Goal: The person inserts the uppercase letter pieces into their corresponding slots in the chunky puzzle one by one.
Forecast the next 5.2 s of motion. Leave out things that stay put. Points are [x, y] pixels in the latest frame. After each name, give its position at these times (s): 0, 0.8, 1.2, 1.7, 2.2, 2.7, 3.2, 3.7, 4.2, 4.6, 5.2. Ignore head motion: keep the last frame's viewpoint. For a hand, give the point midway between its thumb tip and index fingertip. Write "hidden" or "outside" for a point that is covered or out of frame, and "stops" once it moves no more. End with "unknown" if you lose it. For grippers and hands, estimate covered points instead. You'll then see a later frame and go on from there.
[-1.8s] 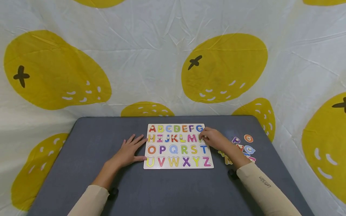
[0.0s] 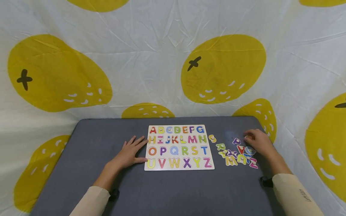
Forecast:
orange letter O piece: hidden [247, 138] [234, 135] [211, 135] [184, 141] [161, 148] [152, 151] stops
right hand: [248, 137] [252, 138] [239, 136] [215, 136] [187, 141] [163, 148] [154, 152] [154, 152] [172, 145] [198, 140] [236, 136]

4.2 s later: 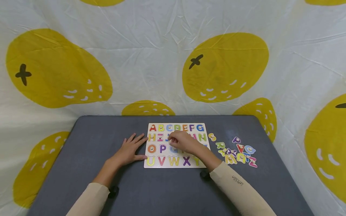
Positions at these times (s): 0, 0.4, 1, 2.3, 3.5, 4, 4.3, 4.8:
purple letter P piece: [236, 140] [236, 140] [236, 140] [223, 136] [171, 145] [163, 148] stops
right hand: [172, 143] [199, 138] [236, 135] [228, 137] [173, 145] [166, 148] stops

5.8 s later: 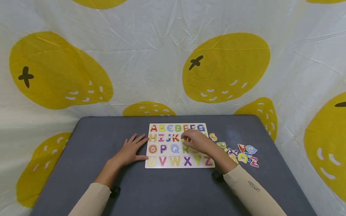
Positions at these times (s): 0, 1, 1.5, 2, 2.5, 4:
light blue letter Q piece: [251, 149] [251, 149] [251, 149] [251, 147] [243, 141] [175, 148]
right hand: [186, 142] [244, 141] [254, 147] [254, 149] [247, 143] [182, 149]

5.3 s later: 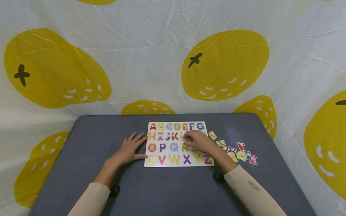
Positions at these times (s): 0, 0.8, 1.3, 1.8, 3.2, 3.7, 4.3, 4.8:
green letter R piece: [221, 143] [221, 143] [220, 144] [211, 143] [185, 147] stops
right hand: [187, 143] [225, 141] [225, 144] [215, 142] [187, 147] [193, 144] [215, 135] [215, 136]

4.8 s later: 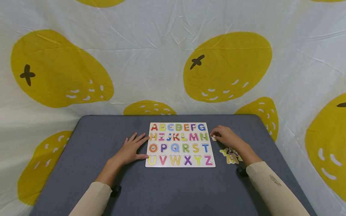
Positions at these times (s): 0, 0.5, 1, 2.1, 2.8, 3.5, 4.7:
yellow letter S piece: [214, 137] [211, 140] [203, 144] [195, 148] stops
blue letter T piece: [249, 156] [249, 156] [249, 156] [249, 156] [249, 156] [249, 156] [234, 148]
right hand: [217, 137] [215, 141] [207, 147] [200, 148] [223, 140] [246, 150] [240, 150]

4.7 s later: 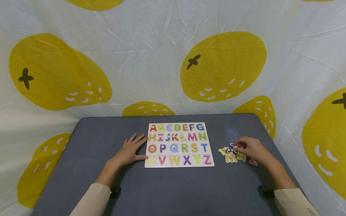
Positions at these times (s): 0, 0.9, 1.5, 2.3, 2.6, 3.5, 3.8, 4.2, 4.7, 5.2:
blue letter T piece: [233, 147] [205, 146] stops
yellow letter U piece: [242, 157] [242, 157] [242, 157] [242, 157] [242, 157] [240, 156] [230, 155] [213, 151] [188, 153] [169, 159]
right hand: [238, 149] [208, 147] [206, 148] [231, 145] [240, 149] [244, 156] [235, 154] [218, 152] [193, 155] [172, 160]

